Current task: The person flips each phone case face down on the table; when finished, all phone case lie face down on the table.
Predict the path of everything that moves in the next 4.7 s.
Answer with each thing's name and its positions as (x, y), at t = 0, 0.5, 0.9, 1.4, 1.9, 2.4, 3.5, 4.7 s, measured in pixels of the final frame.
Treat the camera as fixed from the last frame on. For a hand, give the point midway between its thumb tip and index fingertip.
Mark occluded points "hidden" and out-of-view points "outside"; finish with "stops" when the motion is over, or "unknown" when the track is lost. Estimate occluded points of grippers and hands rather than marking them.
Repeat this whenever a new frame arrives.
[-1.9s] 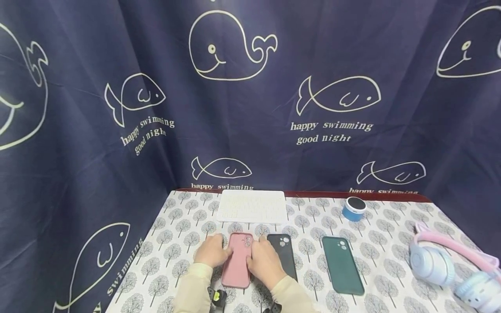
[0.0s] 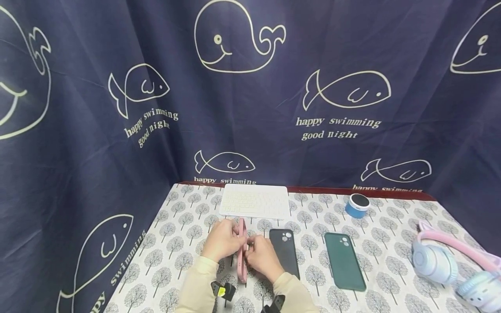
pink phone case: (242, 250) (242, 252) (242, 252) (248, 250) (247, 239) (245, 244) (241, 255) (238, 252)
left hand: (246, 239) (245, 240) (246, 237) (243, 243) (246, 230) (241, 238) (234, 250) (279, 249)
right hand: (251, 249) (251, 249) (252, 234) (251, 238) (258, 231) (255, 235) (250, 252) (297, 251)

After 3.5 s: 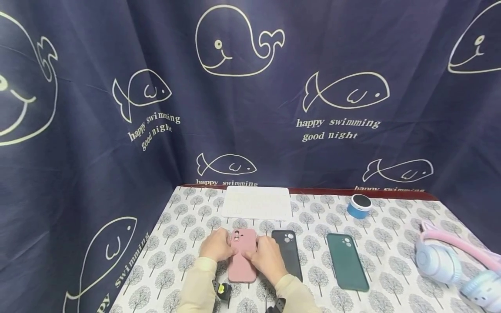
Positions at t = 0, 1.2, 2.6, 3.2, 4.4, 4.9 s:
left hand: (236, 251) (281, 249) (282, 237) (285, 240) (286, 243) (280, 238)
right hand: (252, 253) (299, 251) (295, 247) (291, 251) (291, 240) (289, 238)

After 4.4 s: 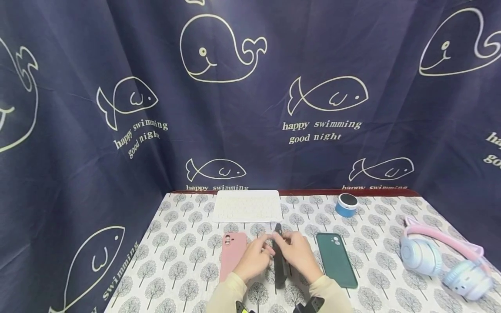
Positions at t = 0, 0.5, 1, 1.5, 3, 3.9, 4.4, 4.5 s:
left hand: (277, 245) (271, 240) (271, 235) (272, 246) (292, 235) (331, 256) (326, 256) (324, 254)
right hand: (281, 241) (280, 239) (290, 234) (289, 243) (324, 228) (349, 249) stops

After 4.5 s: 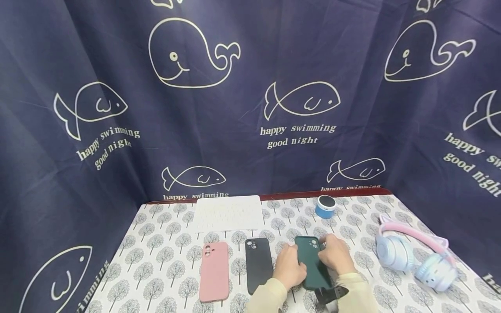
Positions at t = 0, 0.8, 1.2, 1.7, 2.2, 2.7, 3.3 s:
dark green phone case: (314, 263) (304, 255) (302, 256) (302, 257) (302, 257) (303, 258) (301, 243)
left hand: (306, 257) (300, 247) (303, 247) (308, 248) (302, 244) (303, 248) (300, 241)
right hand: (328, 250) (318, 248) (315, 251) (311, 251) (311, 239) (305, 244) (311, 232)

